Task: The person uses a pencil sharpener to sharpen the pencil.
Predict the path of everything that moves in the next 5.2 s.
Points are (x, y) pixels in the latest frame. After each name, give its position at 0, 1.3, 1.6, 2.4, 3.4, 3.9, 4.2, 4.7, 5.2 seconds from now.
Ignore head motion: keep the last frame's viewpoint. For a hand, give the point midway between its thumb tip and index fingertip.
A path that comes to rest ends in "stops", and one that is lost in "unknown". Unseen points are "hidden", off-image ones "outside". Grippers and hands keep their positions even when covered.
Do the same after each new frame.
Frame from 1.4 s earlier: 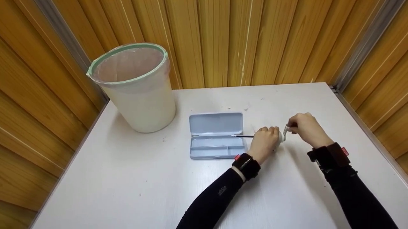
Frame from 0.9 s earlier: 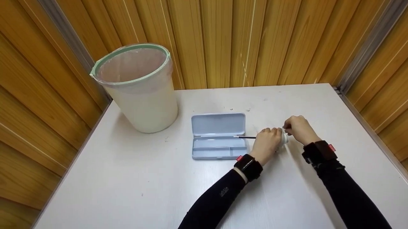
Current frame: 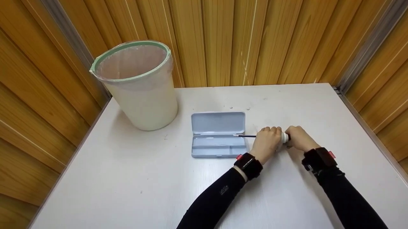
right hand: (288, 146) (293, 155) (294, 149) (291, 128) (287, 143) (289, 153) (291, 155) (294, 154) (295, 149)

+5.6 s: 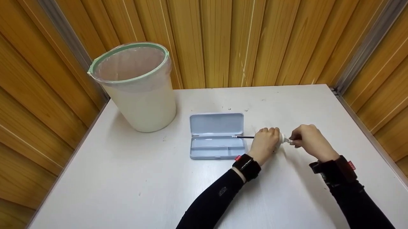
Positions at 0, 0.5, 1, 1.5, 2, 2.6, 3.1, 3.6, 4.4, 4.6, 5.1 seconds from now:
white hand-crank pencil sharpener: (277, 139) (277, 139) (277, 139) (277, 139) (278, 140) (278, 140) (269, 142) stops
black pencil: (246, 137) (246, 137) (246, 137) (246, 137) (246, 137) (246, 137) (255, 137) (256, 138) (251, 138) (233, 133) (218, 132)
left hand: (277, 135) (277, 135) (277, 135) (277, 136) (277, 137) (278, 140) (260, 138) (260, 142) (250, 140) (234, 136) (219, 135)
right hand: (294, 145) (292, 133) (288, 128) (286, 145) (286, 149) (289, 143) (272, 136) (269, 139) stops

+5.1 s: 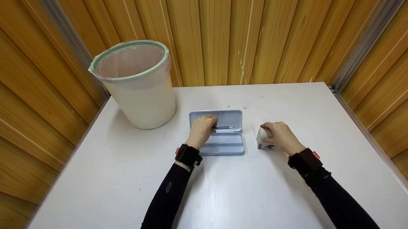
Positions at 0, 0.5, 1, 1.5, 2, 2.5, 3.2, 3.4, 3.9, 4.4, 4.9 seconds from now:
black pencil: (217, 128) (209, 131) (211, 137) (211, 139) (191, 141) stops
light blue pencil case: (216, 133) (216, 133) (216, 133) (216, 133) (216, 133) (216, 133) (208, 133) (204, 133) (197, 133) stops
left hand: (218, 132) (211, 135) (213, 140) (215, 141) (199, 136) (192, 142) (192, 150) (188, 150) (180, 151) (207, 136) (232, 138)
right hand: (267, 136) (266, 136) (266, 137) (244, 139) (240, 143) (238, 146) (230, 147) (226, 147) (219, 148) (248, 135) (268, 137)

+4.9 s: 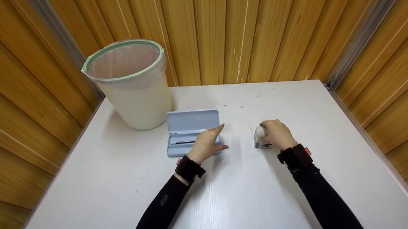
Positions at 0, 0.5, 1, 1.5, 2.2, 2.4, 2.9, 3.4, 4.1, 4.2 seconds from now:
white hand-crank pencil sharpener: (263, 137) (259, 137) (254, 135) (249, 133) (248, 136) (248, 132) (243, 126) (238, 122) (229, 120) (227, 119)
clear plastic shavings drawer: hidden hidden hidden hidden hidden hidden hidden (246, 129) (254, 126) (258, 124)
left hand: (230, 138) (242, 140) (253, 138) (250, 138) (246, 136) (241, 130) (245, 131) (239, 129) (231, 127) (230, 127)
right hand: (265, 135) (263, 134) (258, 133) (258, 125) (251, 140) (252, 135) (246, 128) (245, 130) (260, 130) (264, 128)

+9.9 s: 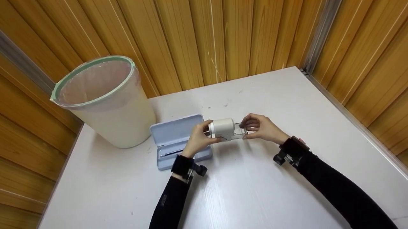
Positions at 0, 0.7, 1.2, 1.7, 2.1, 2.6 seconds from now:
white hand-crank pencil sharpener: (222, 128) (228, 129) (228, 130) (232, 132) stops
left hand: (224, 134) (231, 135) (230, 134) (232, 137) (211, 124) (177, 133)
right hand: (246, 134) (239, 135) stops

